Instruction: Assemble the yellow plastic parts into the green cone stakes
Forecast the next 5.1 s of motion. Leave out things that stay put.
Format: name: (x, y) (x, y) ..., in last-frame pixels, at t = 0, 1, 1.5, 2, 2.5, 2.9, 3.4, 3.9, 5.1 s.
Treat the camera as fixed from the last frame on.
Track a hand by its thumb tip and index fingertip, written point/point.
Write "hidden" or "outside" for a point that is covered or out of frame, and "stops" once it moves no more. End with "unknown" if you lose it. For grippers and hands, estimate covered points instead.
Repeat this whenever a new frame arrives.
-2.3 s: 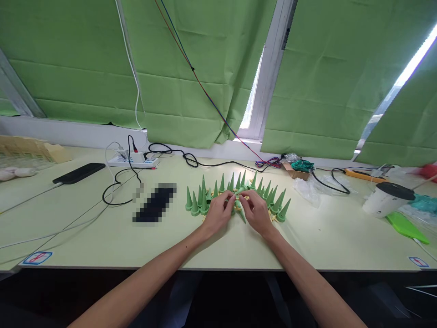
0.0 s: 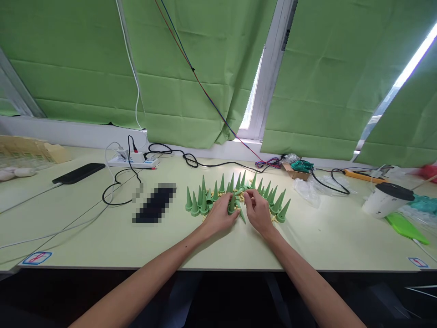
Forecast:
left hand: (240, 210)/(236, 203) (239, 207)/(234, 211) (237, 199)/(235, 202) (238, 199)/(235, 201) (237, 199)/(234, 201) (236, 199)/(234, 201) (237, 199)/(235, 201) (237, 199)/(236, 201) (239, 202)/(237, 204)
right hand: (246, 195)/(244, 197) (245, 195)/(243, 195) (245, 195)/(242, 195) (246, 194)/(242, 195) (243, 196)/(239, 196) (242, 197)/(237, 198) (242, 198)/(238, 199) (241, 198)/(238, 199) (241, 196)/(247, 209)

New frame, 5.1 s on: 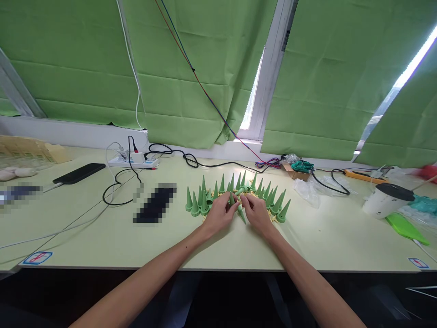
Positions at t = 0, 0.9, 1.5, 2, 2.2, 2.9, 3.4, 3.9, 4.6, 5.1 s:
right hand: (242, 196)/(247, 209) (242, 198)/(239, 203) (244, 196)/(244, 206) (243, 197)/(242, 205) (243, 197)/(246, 207) (244, 195)/(240, 201) (243, 196)/(243, 207) (243, 196)/(246, 209) (243, 197)/(241, 204) (242, 196)/(247, 209)

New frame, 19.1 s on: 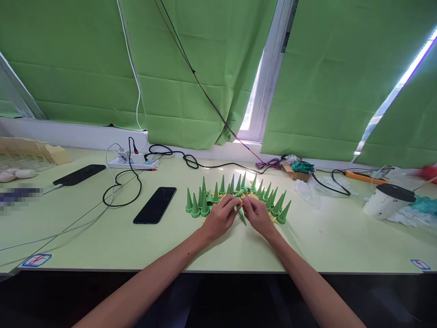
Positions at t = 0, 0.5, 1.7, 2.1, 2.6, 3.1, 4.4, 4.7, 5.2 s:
left hand: (237, 208)/(244, 205) (237, 208)/(243, 206) (240, 209)/(241, 210) (236, 210)/(237, 214) (235, 210)/(235, 214) (236, 210)/(237, 214) (234, 212)/(238, 212) (238, 212)/(244, 204) (245, 220)/(238, 228)
right hand: (243, 199)/(248, 212) (243, 199)/(248, 212) (239, 204)/(239, 206) (237, 206)/(237, 207) (238, 205)/(238, 208) (238, 206)/(237, 209) (237, 209)/(237, 207) (239, 205)/(241, 209) (249, 198)/(251, 204)

